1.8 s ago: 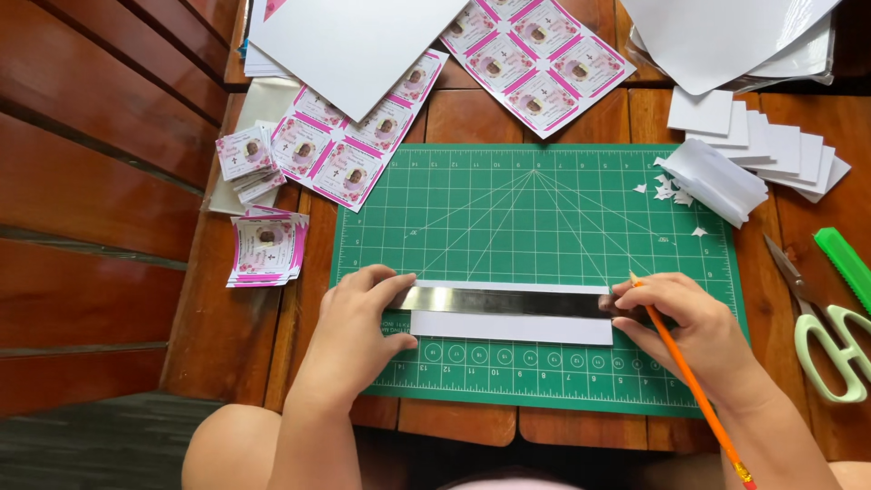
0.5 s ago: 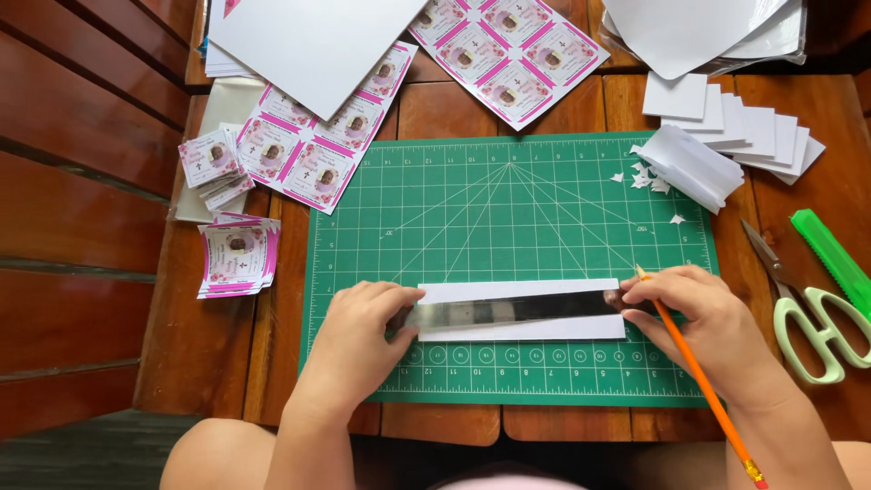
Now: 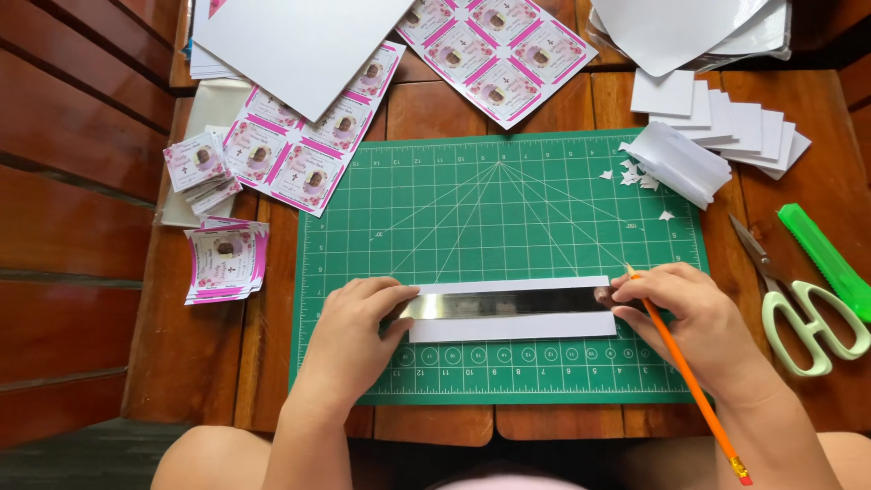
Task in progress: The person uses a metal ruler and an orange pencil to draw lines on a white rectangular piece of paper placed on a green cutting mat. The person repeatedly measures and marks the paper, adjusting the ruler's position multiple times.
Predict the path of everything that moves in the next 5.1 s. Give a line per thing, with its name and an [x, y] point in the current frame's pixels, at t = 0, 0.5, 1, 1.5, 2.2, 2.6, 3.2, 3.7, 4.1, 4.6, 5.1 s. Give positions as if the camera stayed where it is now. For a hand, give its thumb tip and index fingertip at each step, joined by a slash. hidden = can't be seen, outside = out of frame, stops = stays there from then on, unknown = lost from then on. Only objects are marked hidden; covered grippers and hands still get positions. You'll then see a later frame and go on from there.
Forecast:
orange pencil: [687, 373] [691, 370] [691, 371] [675, 363] [673, 367] [637, 356] [641, 358] [644, 357] [635, 357] stops
left hand: [406, 325]/[417, 294] [406, 323]/[420, 293] [443, 321]/[449, 294] [444, 311]/[449, 288] [439, 313]/[447, 290] [440, 314]/[448, 290] [446, 310]/[455, 291] [452, 310]/[463, 293] stops
right hand: [618, 308]/[614, 300] [622, 307]/[616, 294] [621, 306]/[616, 298] [606, 303]/[612, 296] [617, 308]/[615, 299] [624, 310]/[623, 305] [632, 312]/[631, 309] [627, 311]/[631, 308] [618, 314]/[621, 309] stops

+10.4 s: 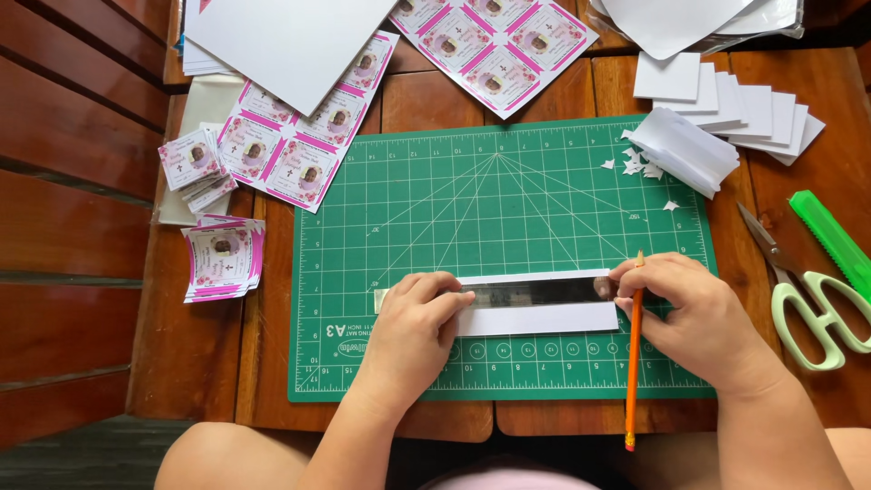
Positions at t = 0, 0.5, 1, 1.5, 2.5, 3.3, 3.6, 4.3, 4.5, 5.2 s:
orange pencil: [634, 351] [633, 351] [631, 349] [632, 350] [601, 268] [587, 258] [586, 259] [587, 259] [590, 255] [666, 353]
left hand: [453, 306]/[471, 299] [448, 322]/[481, 298] [552, 376]/[529, 297] [552, 382]/[528, 296] [561, 384]/[526, 291] [559, 384]/[521, 312] [560, 383]/[520, 313] [560, 383]/[520, 314] [559, 382]/[522, 315] [548, 377]/[518, 306]
right hand: [624, 300]/[624, 301] [628, 304]/[626, 306] [627, 303]/[625, 303] [628, 302]/[625, 304] [496, 248]/[519, 275] [507, 246]/[537, 278] [507, 245]/[536, 277] [508, 245]/[538, 276] [507, 244]/[538, 278] [633, 310]/[638, 303]

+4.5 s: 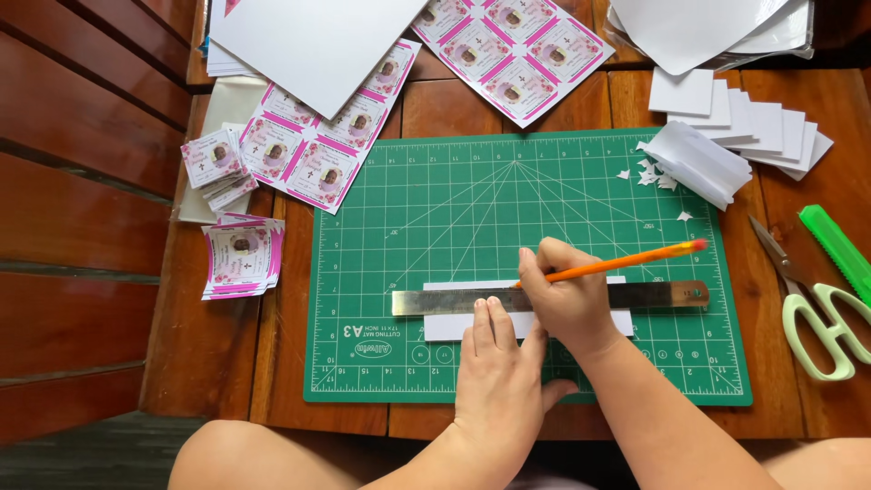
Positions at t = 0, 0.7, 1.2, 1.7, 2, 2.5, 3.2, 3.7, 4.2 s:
metal ruler: [548, 299] [547, 304] [561, 261] [530, 283] [528, 279] [531, 275] [541, 275] [540, 276] [564, 272]
orange pencil: [610, 265] [681, 364] [683, 432] [586, 425] [585, 424] [566, 430] [564, 431] [565, 430] [611, 419]
white rectangular paper strip: [525, 310] [525, 310] [527, 312] [506, 295] stops
left hand: [573, 391]/[537, 323] [565, 385]/[539, 314] [530, 356]/[524, 305] [541, 320]/[533, 264] [546, 330]/[526, 258] [550, 328]/[531, 257] [551, 323]/[536, 258] [552, 322]/[536, 263] [554, 329]/[536, 258]
right hand: [527, 253]/[557, 287] [648, 320]/[654, 314] [630, 363]/[656, 370] [558, 378]/[575, 378] [566, 377]/[580, 379] [550, 386]/[571, 381] [554, 386]/[563, 376] [557, 389]/[562, 376] [605, 378]/[606, 363]

